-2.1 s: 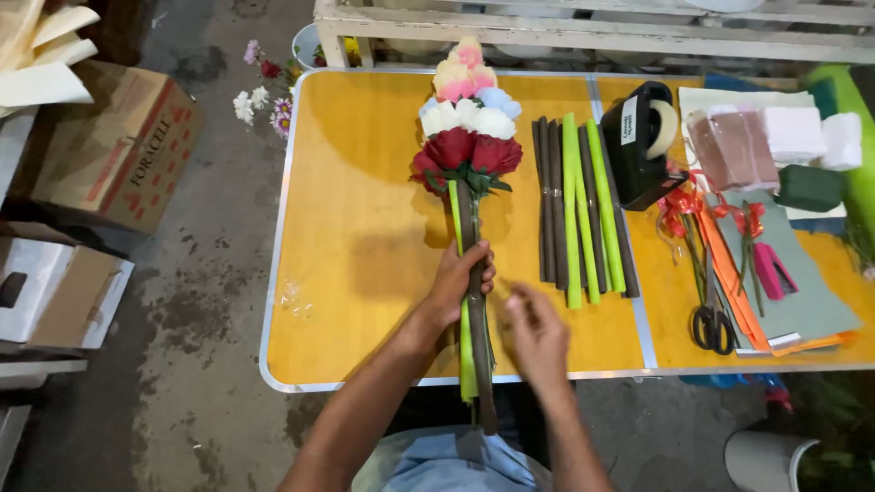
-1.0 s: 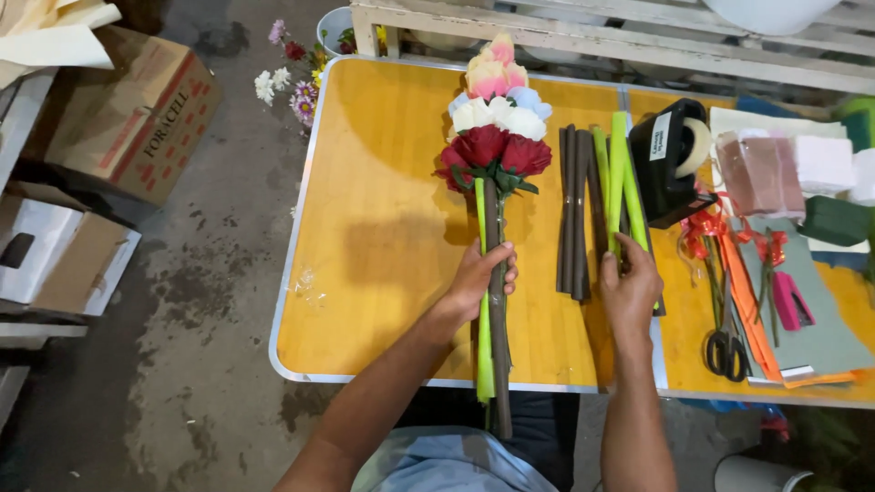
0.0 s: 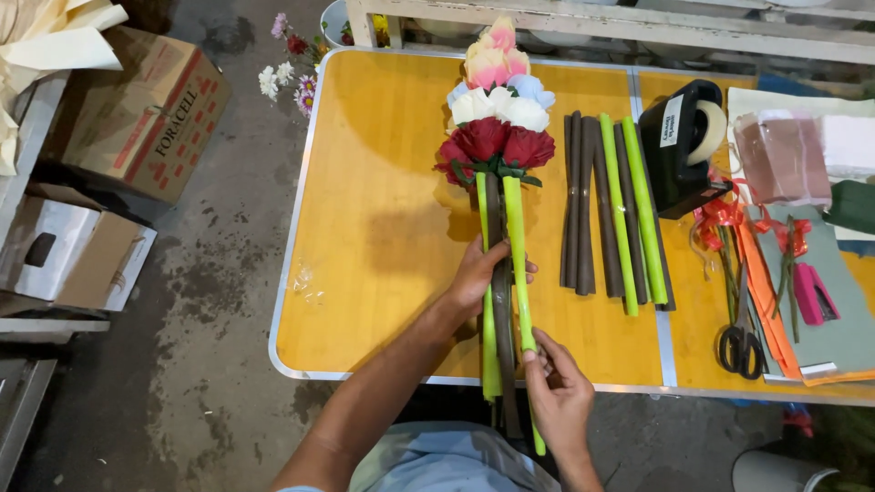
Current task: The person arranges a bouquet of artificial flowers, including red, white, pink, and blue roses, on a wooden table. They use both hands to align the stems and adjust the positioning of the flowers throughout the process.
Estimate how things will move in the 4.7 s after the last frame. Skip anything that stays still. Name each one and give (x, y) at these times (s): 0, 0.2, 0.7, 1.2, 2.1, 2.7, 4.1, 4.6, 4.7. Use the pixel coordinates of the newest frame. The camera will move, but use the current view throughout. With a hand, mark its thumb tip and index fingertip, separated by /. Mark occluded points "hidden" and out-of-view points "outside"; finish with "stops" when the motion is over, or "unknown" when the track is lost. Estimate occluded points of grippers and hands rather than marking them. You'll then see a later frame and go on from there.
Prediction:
right hand: (530, 356)/(535, 332) (533, 352)/(543, 327) (515, 344)/(519, 318) (513, 274)/(527, 251) (517, 264)/(521, 244) (522, 263)/(533, 243) (514, 252)/(515, 240) (518, 259)/(516, 248) (514, 269)/(514, 260)

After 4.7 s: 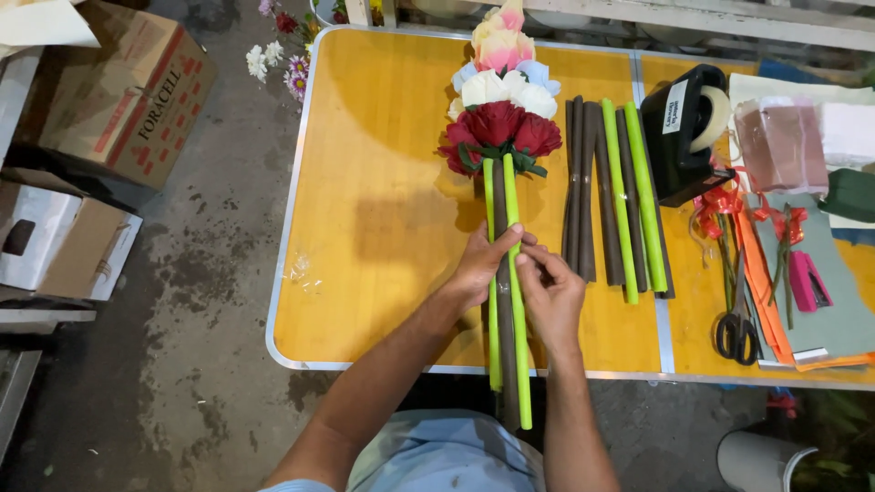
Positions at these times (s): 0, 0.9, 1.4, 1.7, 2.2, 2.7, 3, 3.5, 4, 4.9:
bouquet of artificial roses: (498, 168) (501, 170) (497, 171) (496, 172) (495, 172) (483, 167) (476, 163) (479, 162) (490, 164) (492, 165)
lime green paper tube: (515, 288) (517, 291) (513, 290) (507, 292) (507, 295) (487, 289) (476, 286) (475, 286) (485, 289) (490, 290)
dark brown paper tube: (587, 190) (587, 190) (587, 190) (587, 190) (587, 190) (589, 193) (588, 192) (656, 231) (529, 285) (526, 288)
left hand: (523, 222)/(516, 227) (524, 227)/(515, 230) (520, 225)/(509, 229) (514, 219)/(506, 228) (513, 218)/(507, 227) (491, 210)/(501, 202) (478, 206)/(497, 197) (477, 208)/(496, 197) (489, 209)/(506, 196) (494, 209)/(525, 224)
right hand: (519, 257)/(519, 247) (526, 330)/(538, 299) (503, 306)/(522, 265) (500, 308)/(519, 268) (507, 300)/(512, 268) (579, 221)/(582, 212) (593, 224)/(589, 215) (640, 275)/(659, 263) (532, 326)/(534, 302) (530, 328)/(533, 301)

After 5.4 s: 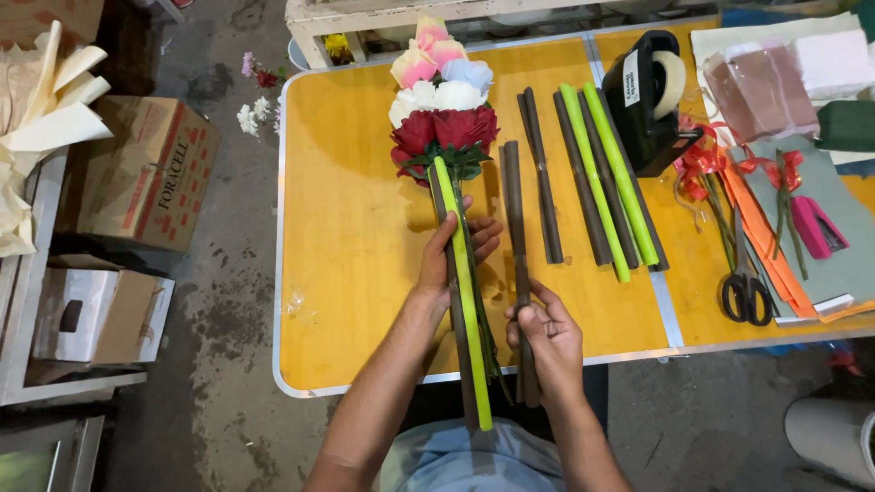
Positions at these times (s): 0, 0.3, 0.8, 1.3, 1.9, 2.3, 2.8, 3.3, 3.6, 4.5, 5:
dark brown paper tube: (521, 273) (494, 272) (480, 279) (476, 280) (478, 283) (483, 280) (482, 286) stops
left hand: (452, 214)/(469, 200) (455, 217)/(474, 208) (457, 215)/(485, 219) (458, 216)/(478, 227) (459, 215)/(470, 229) (459, 213)/(471, 220) (460, 211)/(467, 227) (464, 212)/(468, 223) (464, 212)/(469, 223) stops
right hand: (524, 311)/(527, 280) (500, 305)/(509, 278) (482, 307)/(491, 280) (479, 302)/(482, 278) (475, 229)/(469, 213) (465, 203)/(461, 193) (470, 187)/(462, 171) (454, 142)/(458, 143) (439, 155)/(427, 152) (465, 265)/(466, 251) (462, 305)/(494, 256)

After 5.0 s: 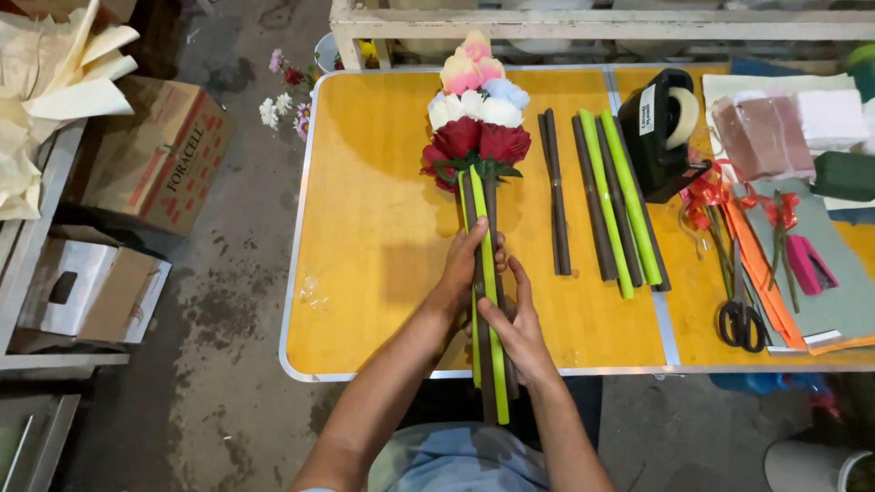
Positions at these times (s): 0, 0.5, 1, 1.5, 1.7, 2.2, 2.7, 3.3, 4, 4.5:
left hand: (487, 221)/(489, 233) (490, 218)/(488, 229) (497, 221)/(492, 229) (506, 218)/(501, 230) (509, 211)/(518, 200) (485, 203)/(496, 207) (496, 218)/(503, 205) (492, 218)/(500, 205) (489, 214)/(496, 214) (490, 213)/(497, 217)
right hand: (481, 299)/(513, 258) (475, 300)/(502, 258) (474, 277)/(478, 286) (477, 272)/(483, 279) (475, 275)/(487, 267) (472, 276)/(494, 269) (462, 288)/(493, 275) (548, 225)/(563, 211) (611, 226)/(615, 218) (617, 241)/(625, 242)

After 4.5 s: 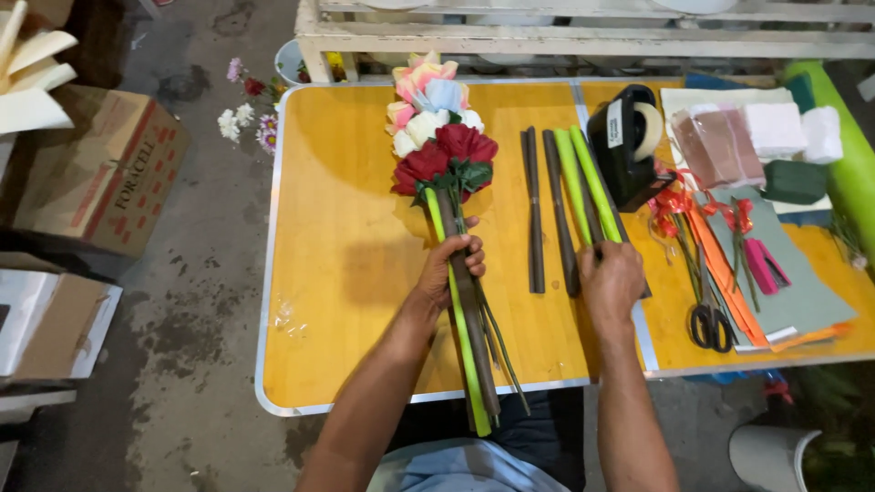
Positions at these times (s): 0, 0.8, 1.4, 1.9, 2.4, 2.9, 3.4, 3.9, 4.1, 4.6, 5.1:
bouquet of artificial roses: (444, 195) (446, 195) (447, 194) (447, 195) (447, 195) (446, 191) (424, 185) (436, 185) (446, 191) stops
lime green paper tube: (459, 310) (463, 310) (466, 308) (464, 304) (462, 302) (459, 301) (448, 305) (437, 310) (454, 311) stops
dark brown paper tube: (470, 301) (475, 302) (477, 301) (474, 296) (474, 296) (469, 294) (424, 302) (449, 305) (465, 302) stops
lime green paper tube: (581, 215) (500, 302) (493, 300) (485, 293) (485, 291) (481, 293) (441, 301) (467, 301) (483, 303) (474, 304) (474, 301)
left hand: (469, 233)/(475, 236) (472, 238)/(476, 241) (471, 230)/(479, 221) (474, 231)/(478, 219) (475, 231)/(481, 226) (476, 225)/(476, 234) (419, 228)/(441, 200) (448, 225)/(463, 222) (471, 230)/(483, 235) (467, 229)/(476, 234) (476, 238)/(468, 233)
right hand: (590, 252)/(598, 253) (512, 345)/(514, 318) (505, 337)/(500, 314) (499, 335)/(499, 314) (499, 322)/(499, 305) (456, 315)/(479, 266) (429, 330)/(440, 274) (460, 304)/(485, 263) (454, 296)/(474, 260) (443, 306)/(462, 273) (436, 308)/(445, 316)

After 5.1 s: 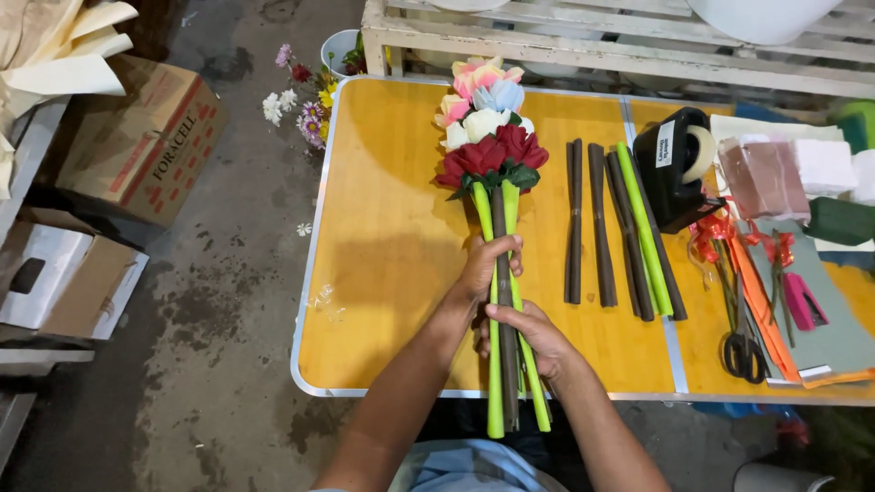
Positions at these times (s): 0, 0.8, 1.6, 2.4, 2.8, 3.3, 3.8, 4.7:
lime green paper tube: (494, 309) (501, 287) hidden hidden hidden hidden hidden hidden
lime green paper tube: (518, 303) (520, 297) (517, 301) (501, 301) (505, 300) (507, 299) stops
dark brown paper tube: (574, 219) (574, 219) (574, 219) (581, 218) (528, 284) (526, 286) stops
left hand: (523, 242)/(513, 236) (492, 214)/(519, 230) (518, 232)/(527, 230) (503, 227)/(518, 223) (503, 225)/(521, 224) (507, 223)/(523, 224) (509, 222)/(522, 223) (522, 234)/(522, 226)
right hand: (480, 306)/(487, 315) (496, 308)/(504, 309) (492, 311)/(507, 313) (571, 260)/(575, 244) (541, 337)/(544, 310) (541, 325)/(539, 302) (537, 328)/(535, 301) (499, 300)/(539, 253)

